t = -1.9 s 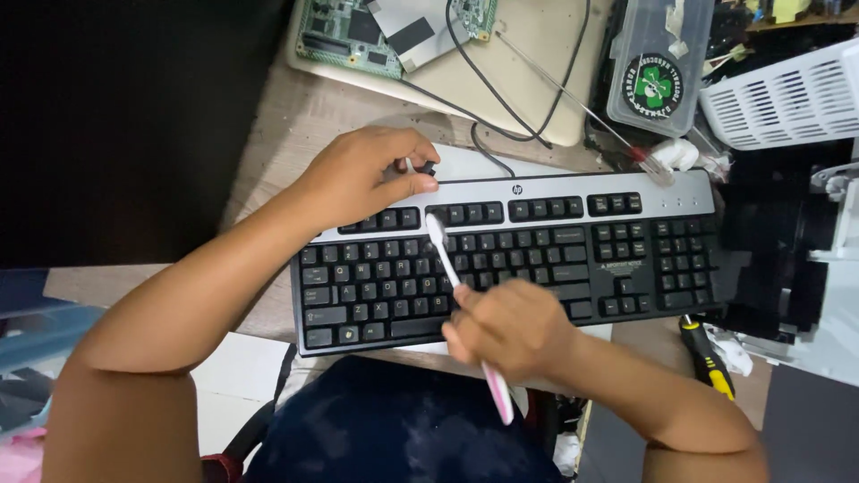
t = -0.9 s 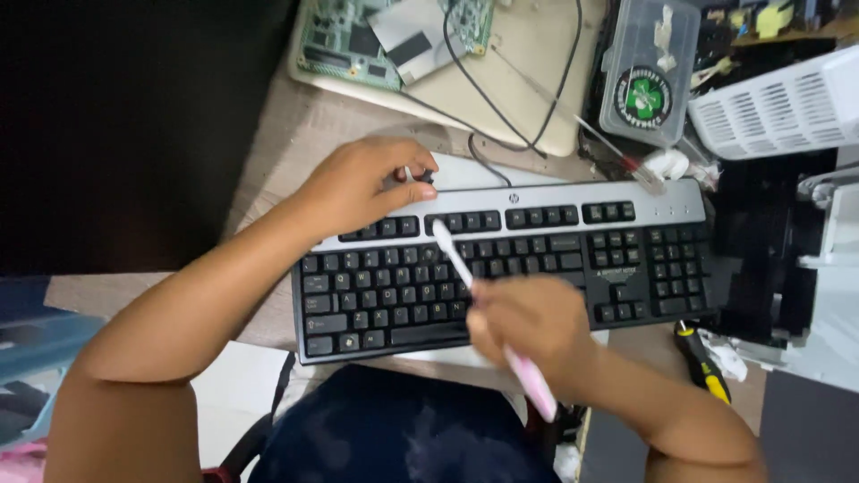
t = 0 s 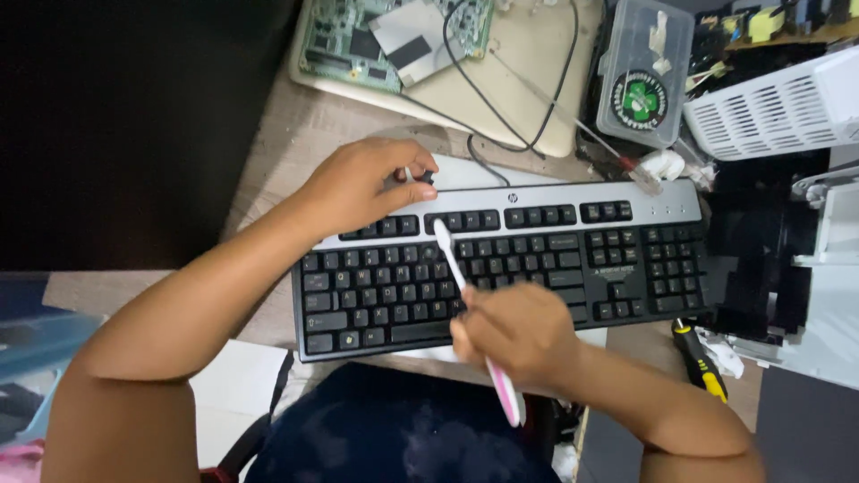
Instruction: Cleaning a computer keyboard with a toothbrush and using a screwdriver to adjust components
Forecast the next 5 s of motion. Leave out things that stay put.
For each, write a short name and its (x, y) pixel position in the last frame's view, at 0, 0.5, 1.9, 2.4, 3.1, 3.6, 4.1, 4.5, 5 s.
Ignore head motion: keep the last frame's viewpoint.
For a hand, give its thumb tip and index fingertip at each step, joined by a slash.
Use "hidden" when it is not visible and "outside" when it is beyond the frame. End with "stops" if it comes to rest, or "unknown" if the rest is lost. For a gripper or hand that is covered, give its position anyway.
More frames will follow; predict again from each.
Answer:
pink and white toothbrush: (478, 321) (494, 297) (510, 259) (474, 319) (478, 306) (471, 329) (487, 301) (489, 304) (492, 297)
right hand: (453, 323)/(474, 329) (474, 293)/(489, 293) (487, 254)/(505, 261) (448, 330)/(471, 329) (459, 313)/(479, 316) (454, 334)/(471, 331) (467, 302)/(484, 309) (471, 309)/(488, 312) (470, 300)/(492, 306)

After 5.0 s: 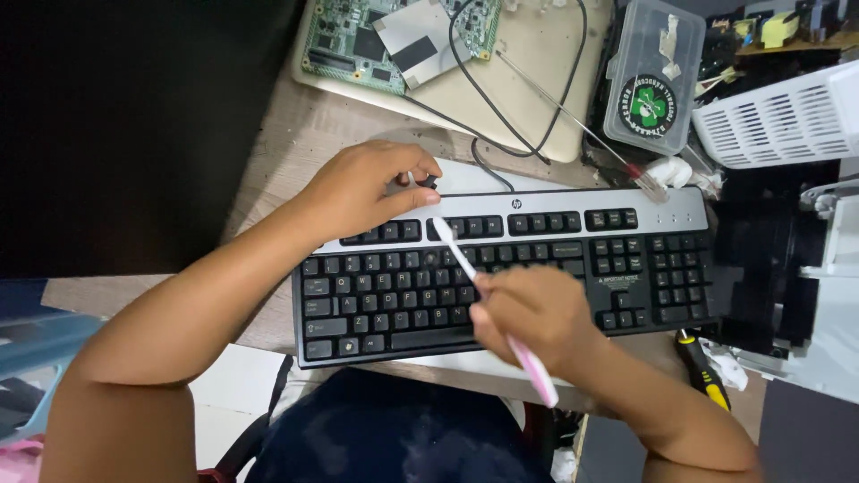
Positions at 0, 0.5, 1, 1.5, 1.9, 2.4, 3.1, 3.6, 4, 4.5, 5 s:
pink and white toothbrush: (494, 309) (532, 261) (540, 238) (500, 220) (504, 216) (507, 223) (502, 213) (488, 221) stops
black keycap: (428, 182) (424, 184) (412, 140) (420, 154) (417, 149) (411, 141) (416, 157) (416, 148) (414, 154) (414, 141) (415, 135)
left hand: (436, 196)/(434, 176) (430, 199)/(431, 178) (410, 151)/(414, 125) (414, 156)/(428, 139) (408, 136)/(427, 142) (411, 153)/(410, 124) (414, 155)/(422, 146) (408, 154)/(416, 130) (414, 159)/(422, 131) (410, 151)/(418, 120) (412, 161)/(413, 121)
right hand: (472, 312)/(494, 317) (525, 233)/(515, 272) (555, 226)/(516, 226) (509, 253)/(493, 228) (543, 249)/(495, 209) (507, 235)/(506, 198) (506, 228)/(499, 192) (491, 231)/(480, 196) (491, 231)/(480, 198) (496, 227)/(485, 191) (495, 232)/(484, 199)

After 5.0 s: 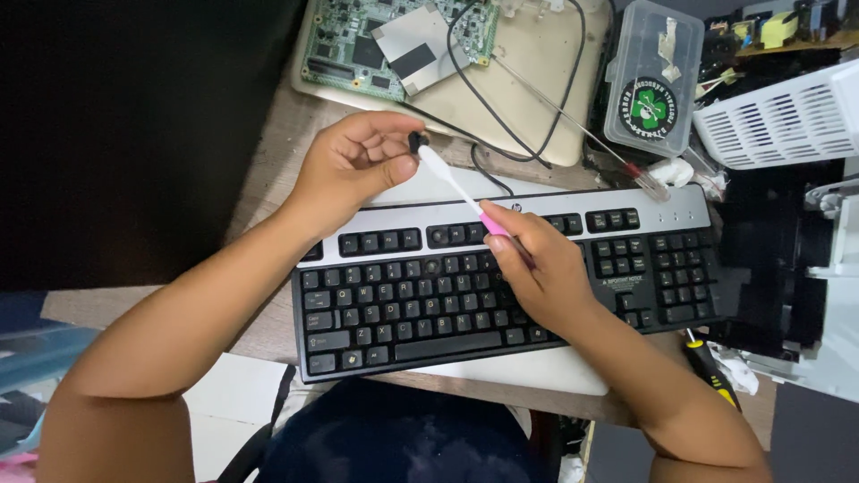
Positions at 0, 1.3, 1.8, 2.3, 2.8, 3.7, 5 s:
left hand: (413, 166)/(414, 126) (416, 171)/(409, 131) (417, 158)/(412, 130) (415, 161)/(412, 127) (410, 153)/(421, 141) (407, 162)/(403, 142) (414, 164)/(415, 134)

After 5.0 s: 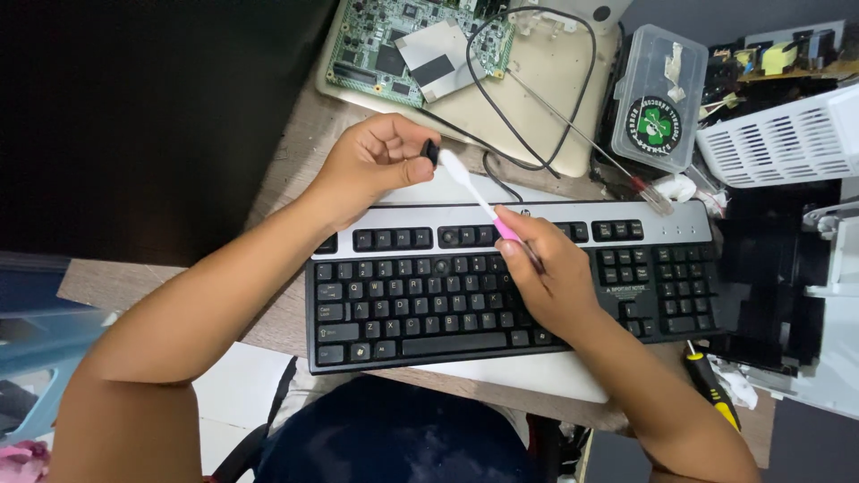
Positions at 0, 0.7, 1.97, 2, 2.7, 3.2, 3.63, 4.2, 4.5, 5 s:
pink and white toothbrush: (507, 231) (511, 224) (520, 213) (521, 210) (516, 213) (520, 208) (514, 210) (501, 220) (564, 221) (620, 252)
black keycap: (429, 152) (433, 160) (448, 224) (448, 221) (449, 227) hidden hidden hidden hidden hidden
left hand: (432, 164)/(433, 136) (424, 152)/(430, 148) (450, 233)/(456, 209) (450, 232)/(455, 210) (449, 241)/(454, 223) (450, 237)/(448, 234) (452, 258)/(447, 235) (439, 274)/(441, 238) (391, 228)/(399, 210) (397, 231)/(407, 214)
right hand: (511, 243)/(503, 210) (516, 245)/(505, 212) (520, 227)/(517, 196) (519, 227)/(516, 195) (511, 229)/(508, 200) (513, 229)/(509, 199) (511, 229)/(505, 199) (511, 228)/(513, 199) (582, 237)/(576, 208) (651, 195)/(661, 181)

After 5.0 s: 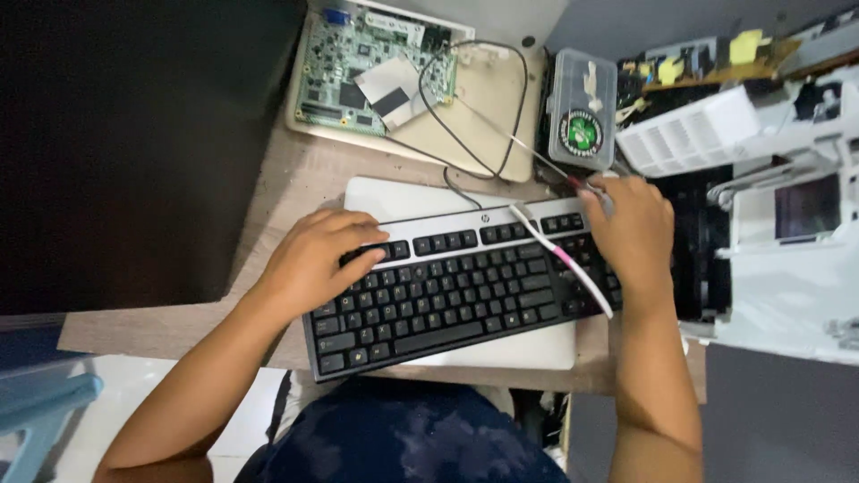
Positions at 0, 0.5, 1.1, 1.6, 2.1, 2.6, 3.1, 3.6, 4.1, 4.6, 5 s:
long thin screwdriver with clear red handle: (536, 154) (590, 250) (549, 287) (536, 260) (516, 257) (485, 296) (504, 311) (517, 321) (512, 317) (509, 315) (494, 316)
left hand: (380, 254)/(387, 238) (398, 266)/(392, 221) (401, 257)/(391, 223) (401, 257)/(392, 222) (404, 254)/(393, 220) (402, 256)/(393, 222) (401, 258)/(393, 223) (400, 259)/(392, 222) (402, 258)/(394, 223) (404, 267)/(399, 224) (401, 259)/(410, 242)
right hand: (586, 197)/(592, 184) (660, 267)/(663, 272) (611, 301)/(607, 295) (584, 275)/(575, 267) (540, 274)/(551, 275) (502, 343)/(520, 346) (541, 305)/(562, 362) (575, 364)/(576, 359) (451, 197)/(472, 230) (567, 350)/(554, 334) (537, 352)/(525, 335)

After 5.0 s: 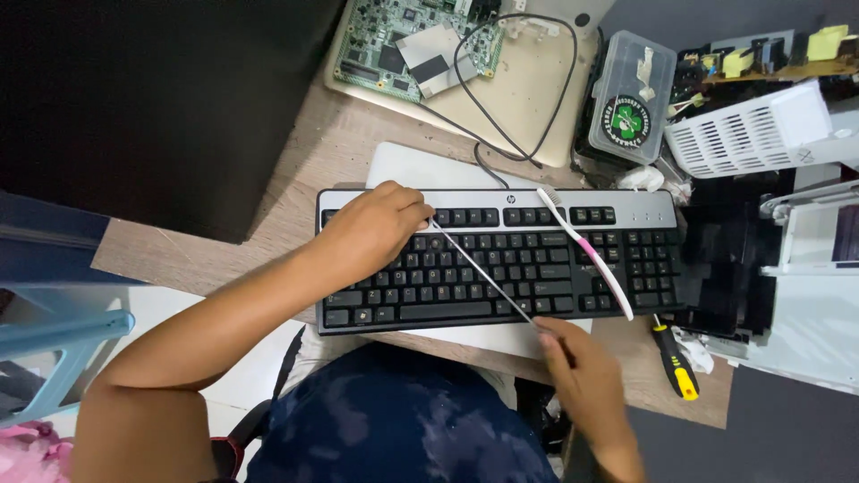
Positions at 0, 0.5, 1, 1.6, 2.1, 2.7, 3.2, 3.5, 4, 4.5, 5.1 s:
long thin screwdriver with clear red handle: (506, 297) (522, 296) (502, 284) (515, 272) (536, 261) (537, 291) (553, 293) (544, 287) (523, 291) (507, 294) (508, 296)
right hand: (546, 338)/(536, 321) (571, 328)/(560, 322) (568, 320)/(568, 354) (620, 321)/(589, 332) (578, 273)/(610, 294) (582, 324)/(573, 319) (589, 320)/(590, 325) (588, 318)/(591, 323) (517, 289)/(501, 333) (553, 344)/(544, 332) (560, 355)/(545, 324)

